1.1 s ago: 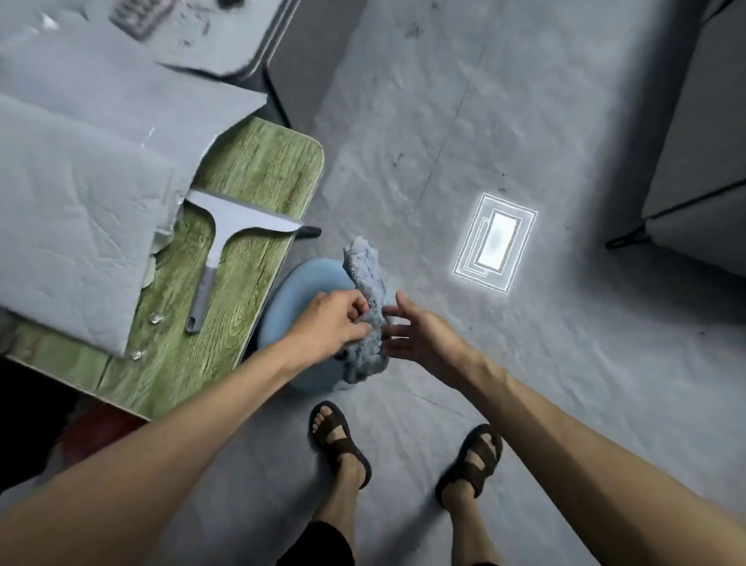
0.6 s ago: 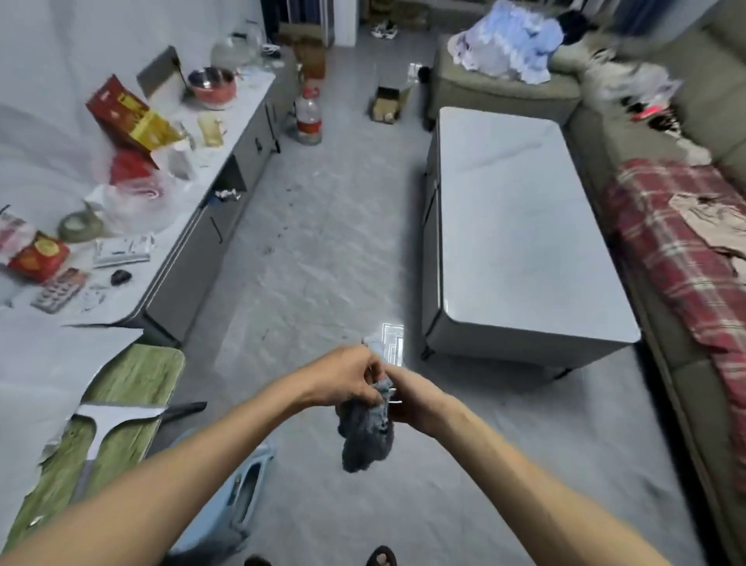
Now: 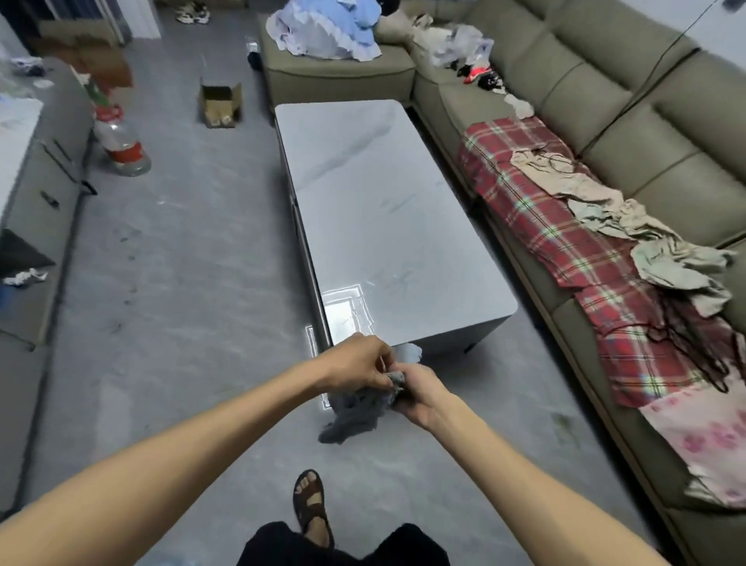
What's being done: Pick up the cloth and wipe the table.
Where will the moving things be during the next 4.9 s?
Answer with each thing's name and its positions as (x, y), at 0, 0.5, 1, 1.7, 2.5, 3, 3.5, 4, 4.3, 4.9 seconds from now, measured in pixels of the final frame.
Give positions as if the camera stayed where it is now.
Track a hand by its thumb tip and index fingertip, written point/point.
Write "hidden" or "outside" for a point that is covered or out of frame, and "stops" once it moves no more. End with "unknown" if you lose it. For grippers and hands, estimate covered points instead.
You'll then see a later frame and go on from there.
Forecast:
blue-gray cloth: (367, 403) (447, 301) (452, 262) (371, 268) (401, 279) (451, 283) (375, 287) (374, 312) (433, 292) (391, 315)
left hand: (391, 385)/(392, 376) (383, 287)/(384, 284) (367, 283)/(361, 279) (321, 285)/(317, 287) (349, 295)/(334, 296) (334, 293)/(328, 297) (325, 302)/(321, 308) (346, 307)/(332, 310) (349, 308)/(335, 310) (331, 307)/(327, 311)
right hand: (387, 381)/(377, 376) (457, 281)/(455, 283) (446, 262)/(451, 266) (351, 271)/(353, 269) (401, 292)/(396, 286) (435, 273)/(442, 279) (356, 296)/(358, 290) (385, 331)/(375, 328) (434, 303)/(435, 301) (365, 322)/(371, 313)

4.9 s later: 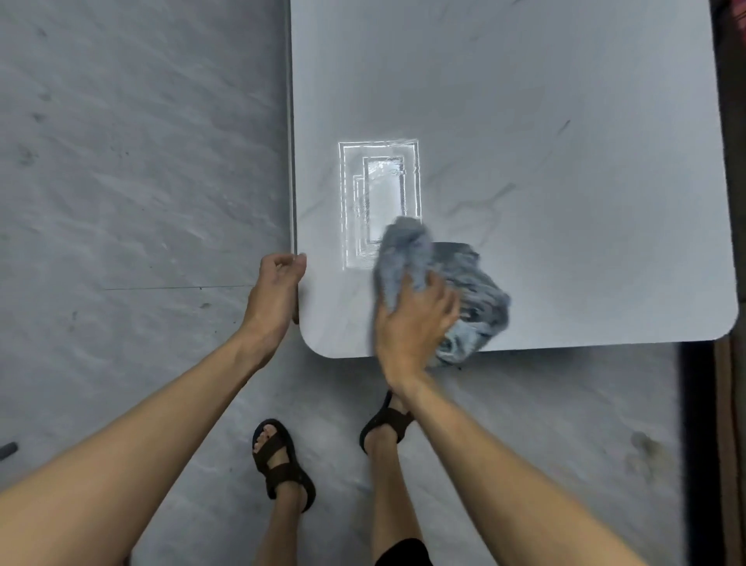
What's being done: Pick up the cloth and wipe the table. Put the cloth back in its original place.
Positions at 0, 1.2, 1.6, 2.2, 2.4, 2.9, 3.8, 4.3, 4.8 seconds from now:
blue-gray cloth: (441, 294) (583, 221) (437, 243) (548, 267) (439, 231) (346, 296) (128, 519) hidden hidden
left hand: (299, 255)/(295, 256) (378, 259)/(371, 238) (377, 275)/(381, 253) (368, 275)/(372, 254) (321, 287)/(318, 266) (271, 337)/(262, 320) outside unknown
right hand: (378, 298)/(399, 274) (514, 209)/(547, 190) (457, 292)/(439, 267) (475, 266)/(503, 240) (434, 267)/(418, 227) (340, 341)/(317, 305) (149, 494)/(160, 445) unknown

